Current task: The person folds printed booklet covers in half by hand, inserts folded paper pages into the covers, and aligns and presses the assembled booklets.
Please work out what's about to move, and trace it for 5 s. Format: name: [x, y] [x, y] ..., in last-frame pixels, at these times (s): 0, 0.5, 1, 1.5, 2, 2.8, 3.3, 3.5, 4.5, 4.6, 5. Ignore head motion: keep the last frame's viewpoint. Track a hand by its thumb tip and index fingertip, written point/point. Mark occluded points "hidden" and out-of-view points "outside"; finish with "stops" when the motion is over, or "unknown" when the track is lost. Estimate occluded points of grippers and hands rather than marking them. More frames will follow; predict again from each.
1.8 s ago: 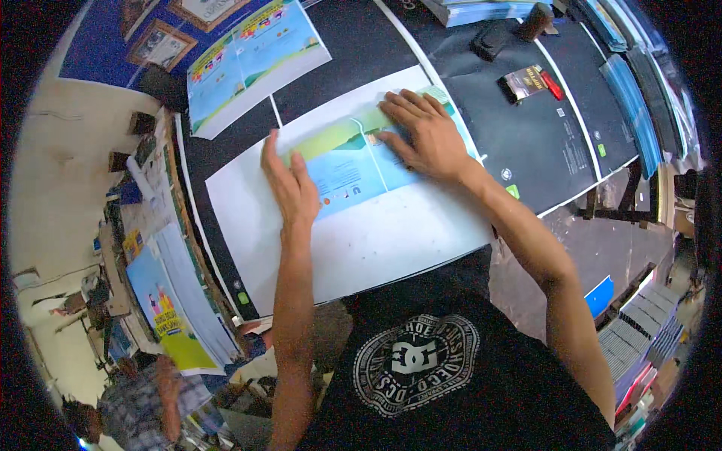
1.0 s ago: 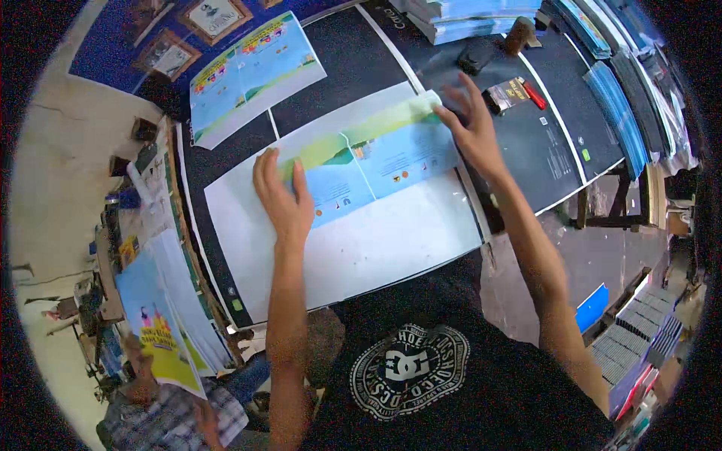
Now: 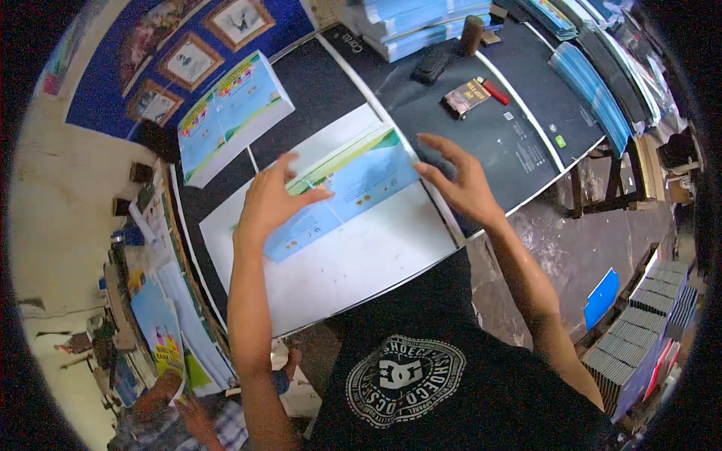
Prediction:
stack of folded blue booklet covers: [334, 201] [292, 233] [301, 221] [305, 217] [302, 220] [303, 223] [302, 223] [302, 224] [346, 232] stops
brown cylindrical roll: [470, 35] [470, 35] [470, 35] [470, 35] [462, 23] [442, 44] stops
cigarette: hidden hidden hidden [483, 37] [494, 39] [387, 130] [486, 43] [487, 41] hidden hidden hidden
left hand: [320, 188]/[288, 147] [276, 233]/[267, 254] [285, 213]/[292, 220] [286, 215]/[293, 217] [283, 218]/[287, 211] [281, 222]/[288, 217] [280, 223]/[288, 218] [281, 224]/[289, 218] [329, 232]/[333, 225] stops
right hand: [419, 165]/[425, 136] [482, 51]/[486, 40] [489, 37]/[495, 32] [486, 48]/[488, 42] [524, 26]/[512, 18] [391, 129]/[397, 130] [485, 44]/[494, 49] [484, 53]/[492, 50] [426, 102]/[435, 88] [409, 120]/[421, 120] [395, 185]/[403, 179]

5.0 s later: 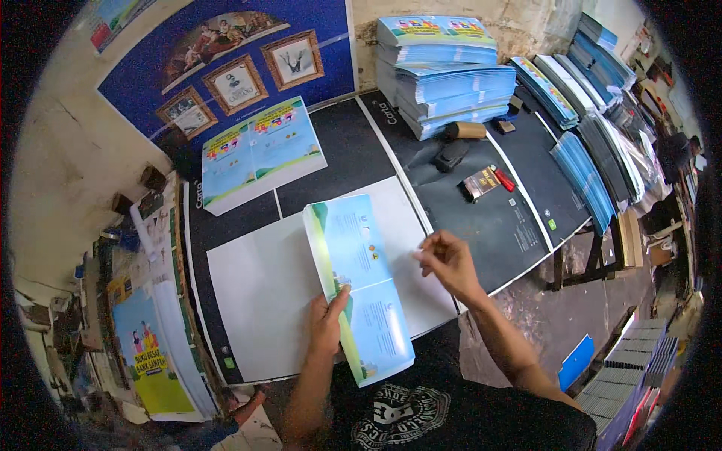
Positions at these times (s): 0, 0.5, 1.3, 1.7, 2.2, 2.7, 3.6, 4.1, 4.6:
stack of folded blue booklet covers: [360, 288] [370, 286] [364, 289] [326, 291] [359, 289] [356, 289] [356, 286] [313, 291] [350, 280]
left hand: [344, 288]/[349, 285] [344, 300]/[365, 293] [339, 300]/[355, 294] [290, 303]/[306, 296] [323, 298]/[346, 292] [322, 301]/[344, 288] [323, 295]/[347, 290] [268, 305]/[284, 293] [318, 287]/[344, 284]
right hand: [414, 254]/[421, 250] [382, 300]/[384, 290] [379, 295]/[381, 287] [405, 272]/[425, 234] [376, 287]/[380, 287] [375, 287]/[375, 290] [371, 293]/[375, 282] [386, 271]/[390, 240] [365, 279]/[369, 270]

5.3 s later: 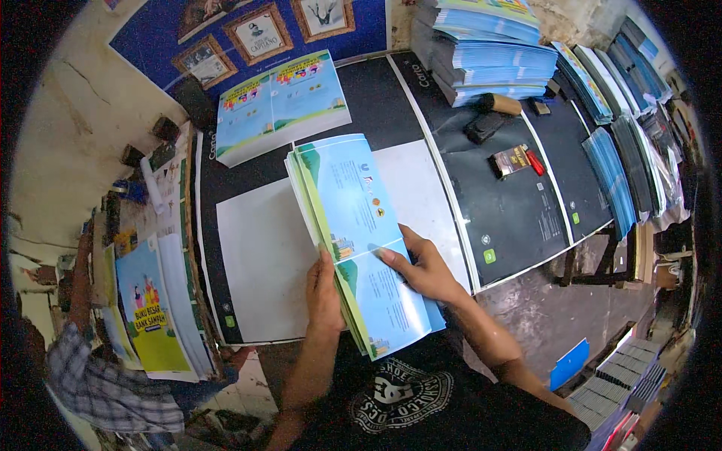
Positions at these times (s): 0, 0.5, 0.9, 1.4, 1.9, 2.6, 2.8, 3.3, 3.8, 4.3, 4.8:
stack of folded blue booklet covers: [361, 245] [358, 247] [338, 249] [347, 251] [348, 249] [363, 246] [362, 247] [332, 248] [312, 248] [359, 245] [336, 246]
left hand: [321, 250]/[349, 243] [302, 253]/[324, 252] [275, 259]/[293, 250] [280, 257]/[297, 248] [304, 253]/[319, 252] [328, 247]/[351, 243] [325, 248]/[349, 246] [261, 254]/[278, 249] [244, 257]/[262, 248] [326, 245]/[348, 243] [262, 255]/[277, 245]
right hand: [381, 253]/[380, 254] [386, 257]/[383, 249] [394, 243]/[394, 208] [387, 246]/[387, 242] [385, 243]/[377, 234] [386, 241]/[382, 244] [386, 241]/[382, 244] [385, 242]/[381, 240] [375, 264]/[371, 245] [379, 253]/[385, 246] [382, 254]/[380, 232]

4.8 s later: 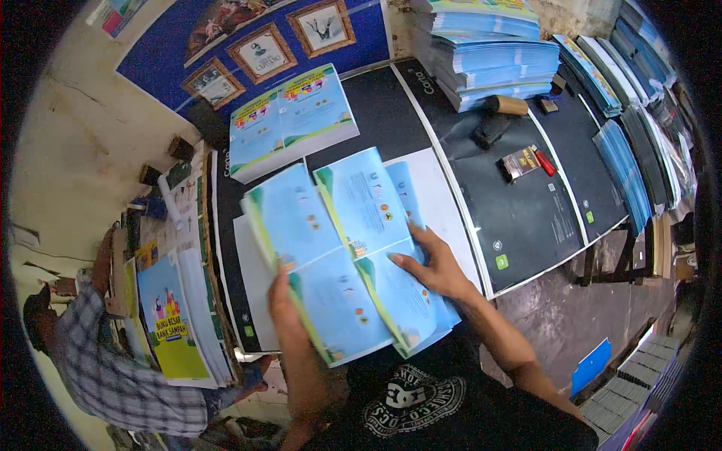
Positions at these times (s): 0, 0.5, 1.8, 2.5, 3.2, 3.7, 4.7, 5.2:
stack of folded blue booklet covers: [350, 257] [356, 259] [341, 257] [377, 255] [329, 260] [367, 258] [332, 264] [371, 255]
left hand: [279, 267]/[294, 257] [306, 260]/[317, 252] [254, 273]/[272, 259] [341, 258]/[363, 250] [255, 281]/[271, 268] [333, 263]/[346, 260] [261, 285]/[274, 274] [340, 254]/[349, 251]
right hand: [395, 264]/[393, 242] [405, 260]/[396, 221] [399, 260]/[395, 220] [392, 272]/[394, 256] [397, 269]/[386, 251] [403, 258]/[395, 251] [396, 261]/[389, 238] [393, 262]/[392, 249]

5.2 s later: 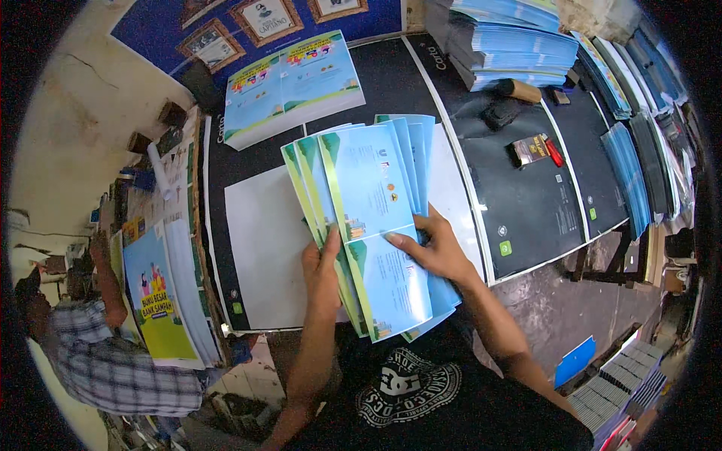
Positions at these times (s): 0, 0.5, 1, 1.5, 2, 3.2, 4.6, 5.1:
stack of folded blue booklet covers: [370, 231] [374, 231] [376, 231] [365, 233] [334, 228] [365, 230] [349, 224] [370, 226]
left hand: [336, 229]/[346, 226] [338, 234]/[353, 227] [335, 236]/[358, 228] [309, 235]/[326, 231] [266, 237]/[275, 235] [343, 231]/[344, 232] [293, 216]/[310, 218] [330, 218]/[345, 214]
right hand: [393, 240]/[392, 226] [396, 242]/[394, 226] [396, 243]/[394, 227] [397, 244]/[394, 227] [396, 239]/[388, 204] [405, 238]/[394, 221] [391, 244]/[384, 232] [393, 237]/[388, 229]

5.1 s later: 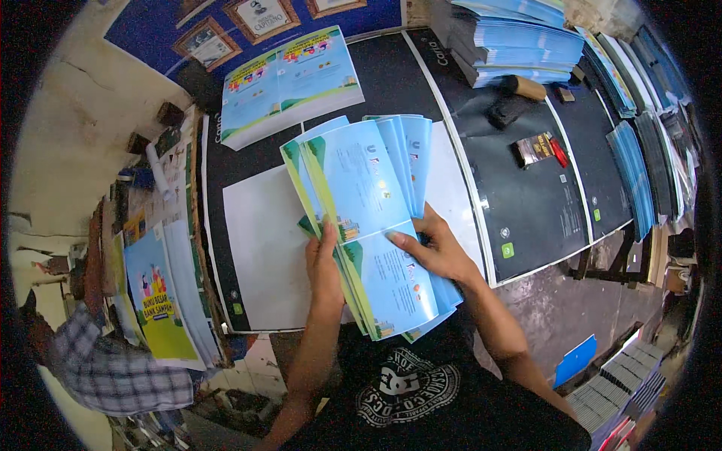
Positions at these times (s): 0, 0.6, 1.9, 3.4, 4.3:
stack of folded blue booklet covers: [370, 228] [364, 226] [344, 236] [375, 219] [361, 225]
left hand: [329, 220]/[345, 215] [213, 242]/[234, 240] [280, 235]/[291, 239] [318, 231]/[331, 239] [355, 259]/[328, 224]
right hand: [393, 240]/[389, 231] [397, 229]/[405, 181] [401, 233]/[395, 225] [419, 221]/[427, 215] [383, 237]/[385, 218]

